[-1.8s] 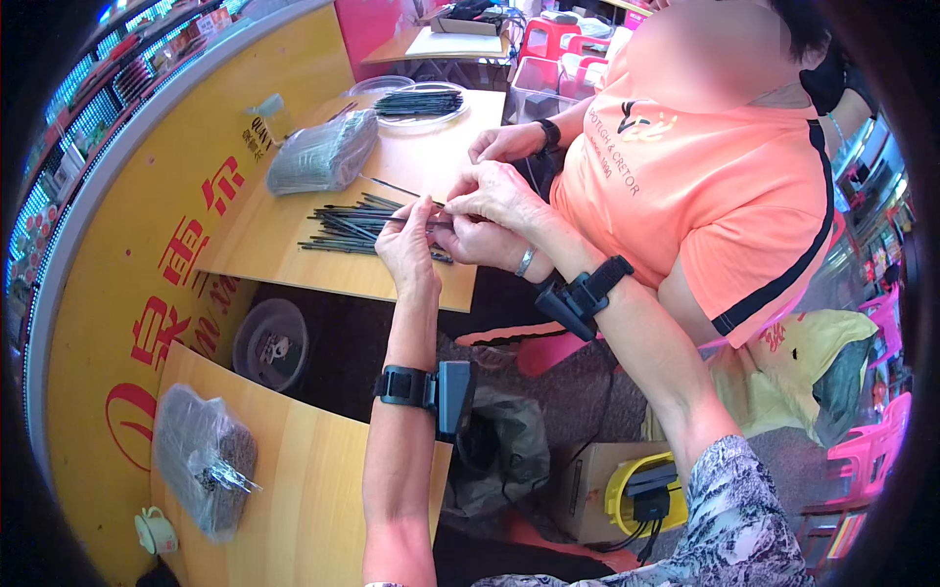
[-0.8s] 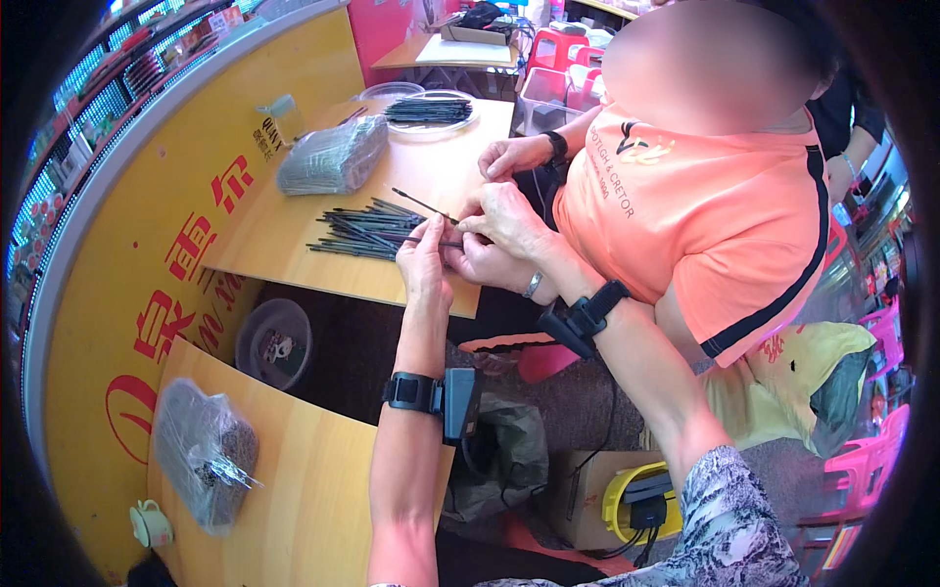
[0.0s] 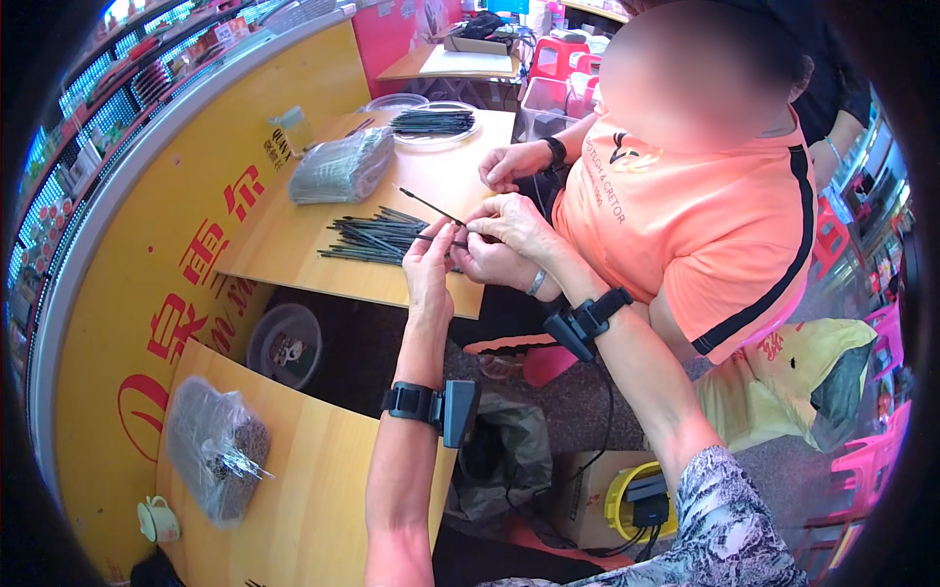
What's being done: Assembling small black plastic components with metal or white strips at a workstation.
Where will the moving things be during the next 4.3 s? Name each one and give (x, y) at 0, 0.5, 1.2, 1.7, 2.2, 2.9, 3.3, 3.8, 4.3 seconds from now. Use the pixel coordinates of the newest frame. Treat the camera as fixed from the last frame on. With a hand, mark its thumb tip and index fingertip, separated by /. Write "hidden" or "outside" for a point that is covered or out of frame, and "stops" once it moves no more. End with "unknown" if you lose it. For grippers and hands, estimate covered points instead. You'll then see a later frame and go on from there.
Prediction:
thin black plastic stick: (435, 208) (435, 206) (436, 199) (435, 195) (435, 200) (449, 194) (449, 194) hidden hidden
left hand: (448, 224)/(446, 216) (452, 231)/(454, 220) (460, 276)/(446, 249) (470, 276)/(461, 252) (471, 277)/(465, 253) (453, 308)/(451, 280) (446, 510)/(448, 481) outside outside
right hand: (477, 229)/(476, 224) (472, 224)/(469, 221) (465, 228)/(470, 218) (474, 229)/(487, 226) (474, 232)/(487, 229) (434, 422)/(417, 404) unknown

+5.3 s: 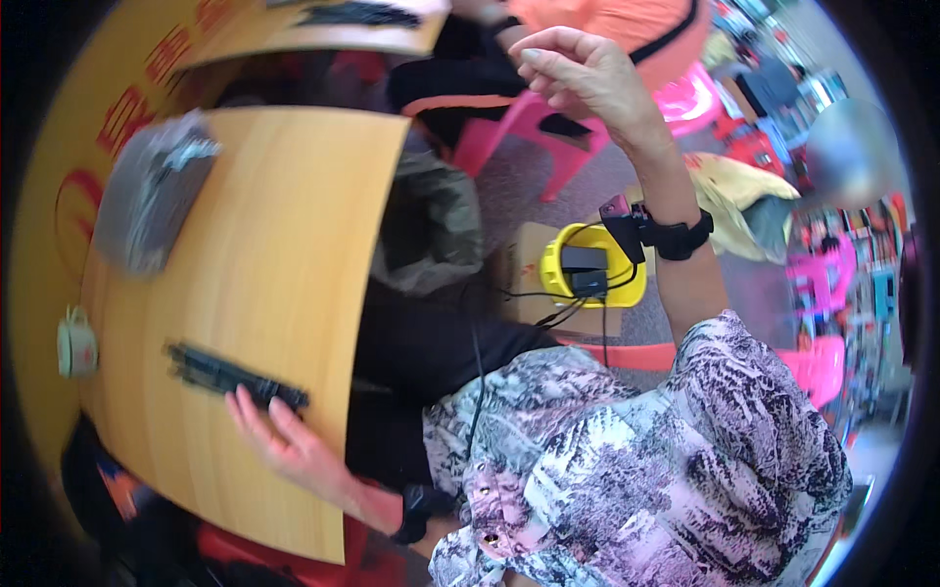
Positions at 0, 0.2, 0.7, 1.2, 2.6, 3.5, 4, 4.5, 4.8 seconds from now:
large yellow woven sack: (739, 205) (739, 205) (695, 224) (706, 209) (688, 220) (712, 223) (729, 213) (728, 235) (707, 232)
left hand: (271, 404)/(239, 391) (246, 415)/(220, 400) (257, 328)/(240, 301) (375, 276)/(382, 258) (382, 270)/(387, 261) (390, 257)/(395, 246) (623, 213)/(628, 205) (699, 221)/(696, 214) (659, 228)/(665, 194)
right hand: (537, 55)/(520, 53) (695, 84)/(685, 76) (734, 220)/(728, 220) (724, 169)/(709, 162) (691, 236)/(693, 233) (679, 186)/(685, 171) (659, 193)/(656, 189) (682, 289)/(688, 298) (715, 242)/(716, 236)

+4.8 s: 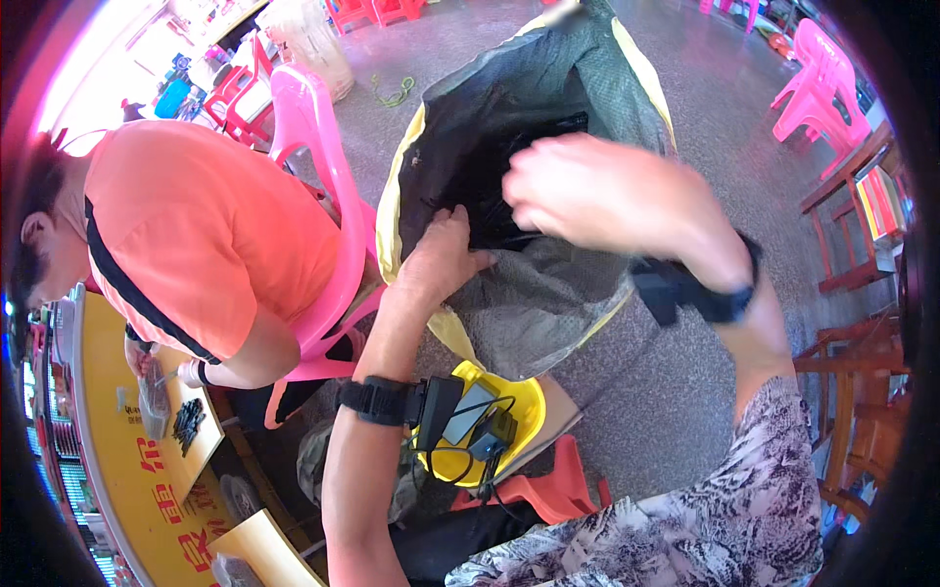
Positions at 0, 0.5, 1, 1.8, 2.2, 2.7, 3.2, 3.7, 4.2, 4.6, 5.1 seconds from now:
large yellow woven sack: (526, 198) (515, 162) (534, 176) (516, 205) (529, 177) (541, 173) (526, 184) (519, 193) stops
large bundle of black plastic sticks: (499, 191) hidden hidden hidden hidden hidden (516, 224) (512, 232) (499, 241) (496, 240) (491, 234)
left hand: (490, 260)/(461, 214) (513, 226)/(474, 199) (531, 189)/(527, 186) (500, 171)/(516, 164) (510, 195)/(518, 190) (483, 212)/(489, 206) (455, 199)/(465, 203) (456, 210)/(461, 209) (446, 197)/(465, 212) (450, 201)/(461, 211) (444, 191)/(464, 208)
right hand: (528, 220)/(530, 201) (452, 175)/(450, 159) (511, 184)/(507, 163) (533, 183)/(518, 163) (493, 185)/(480, 172) (469, 205)/(465, 188) (467, 192)/(468, 168) (445, 189)/(465, 178) (453, 201)/(467, 218) (468, 207)/(471, 190) (463, 183)/(472, 194)

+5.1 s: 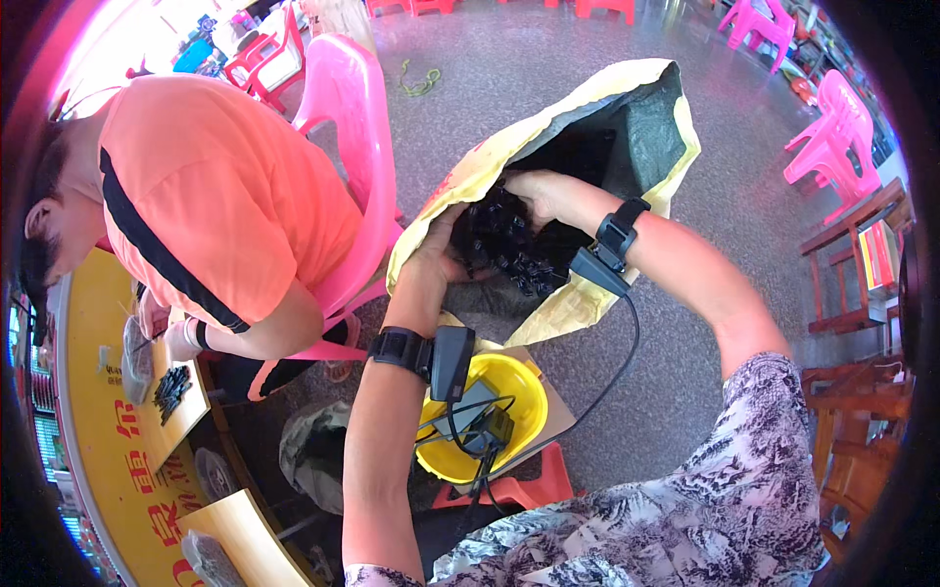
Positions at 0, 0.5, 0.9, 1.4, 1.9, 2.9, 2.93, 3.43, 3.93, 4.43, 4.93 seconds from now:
large yellow woven sack: (543, 198) (552, 200) (564, 208) (553, 219) (546, 228) (532, 224) stops
large bundle of black plastic sticks: (507, 238) (518, 248) (544, 270) (537, 295) (536, 306) (528, 293) (521, 289) (546, 301) (608, 321) (552, 357) outside
left hand: (466, 189)/(481, 208) (464, 206)/(480, 217) (492, 221)/(495, 218) (497, 226)/(501, 220) (512, 216)/(498, 209) (546, 248)/(540, 239) (542, 247)/(537, 239) (538, 247)/(539, 239) (638, 324)/(631, 302) (560, 469)/(566, 384) outside
right hand: (483, 182)/(487, 195) (469, 200)/(470, 206) (506, 199)/(494, 199) (531, 264)/(544, 231) (527, 255)/(530, 243) (529, 269)/(544, 227) (518, 272)/(539, 228) (529, 295)/(563, 225) (629, 377)/(662, 286) (568, 510)/(583, 318) outside

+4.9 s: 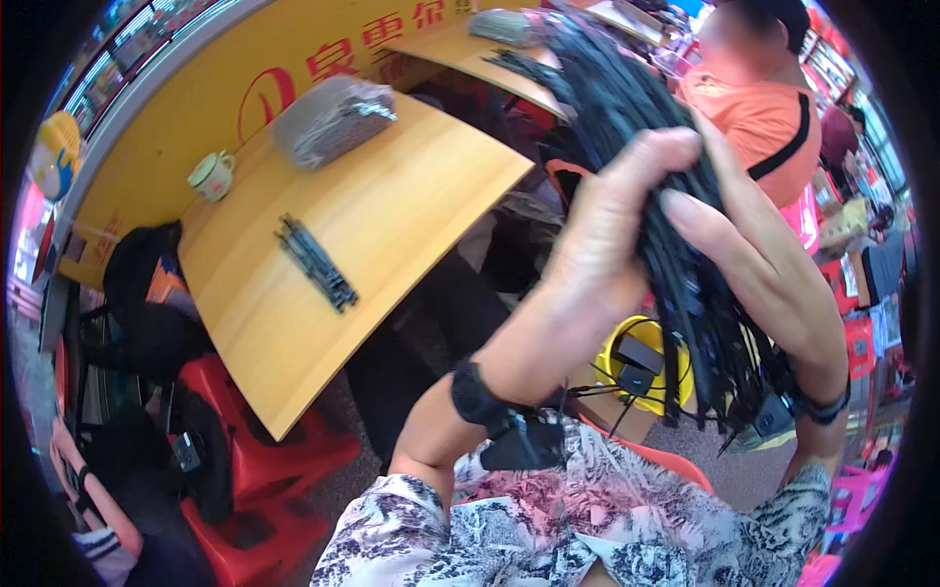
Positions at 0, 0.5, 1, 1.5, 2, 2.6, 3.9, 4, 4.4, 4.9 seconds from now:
large bundle of black plastic sticks: (668, 220) (311, 267) (306, 283) (309, 280) (307, 280) (317, 275) (319, 283) stops
left hand: (685, 137)/(693, 135) (216, 205)/(242, 189) (241, 236)/(256, 228) (259, 227)/(269, 226) (280, 225)/(250, 236) (289, 237)/(242, 238) (291, 251)/(248, 247) (273, 264)/(236, 264) (287, 263)/(285, 266) (434, 238)/(424, 228)
right hand: (691, 208)/(688, 110) (219, 248)/(246, 227) (241, 264)/(264, 230) (259, 232)/(281, 217) (282, 232)/(301, 213) (312, 150)/(320, 159) (361, 232)/(353, 217) (363, 245)/(365, 229) (329, 287)/(334, 281) (675, 249)/(695, 242)

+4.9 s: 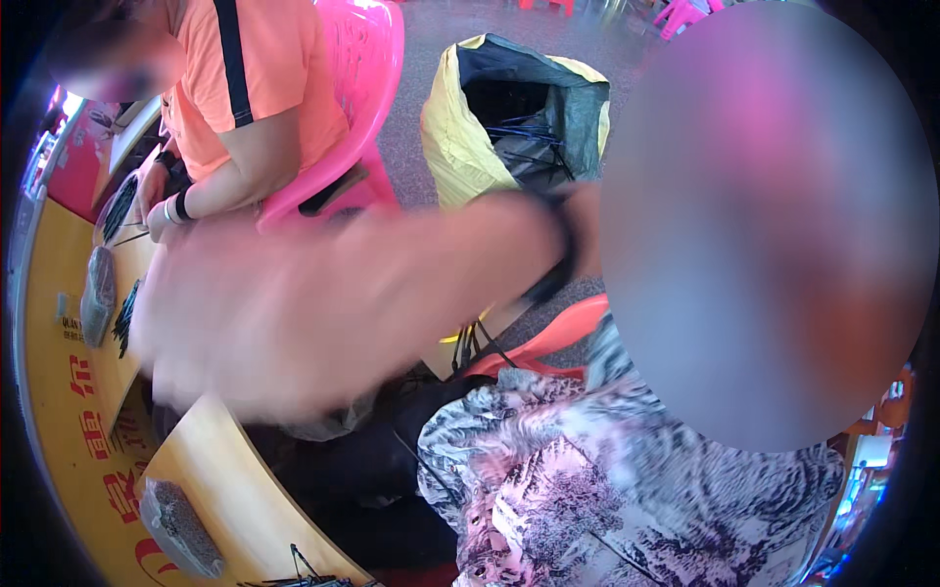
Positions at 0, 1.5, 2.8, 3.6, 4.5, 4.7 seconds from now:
large yellow woven sack: (514, 125) (479, 107) (479, 127) (475, 136) (478, 149) (468, 150)
small bundle of black plastic sticks: (526, 144) (502, 213) (473, 167) (494, 158) (553, 116) (541, 141)
left hand: (252, 557)/(246, 548) (472, 202)/(445, 213) (451, 225)/(446, 213) (447, 231)/(442, 219) (447, 229)/(438, 224) (466, 203)/(398, 192)
right hand: (217, 403)/(207, 359) (529, 226)/(515, 210) (496, 165)/(482, 149) (513, 174)/(489, 158) (536, 126)/(534, 121) (526, 125)/(517, 132)

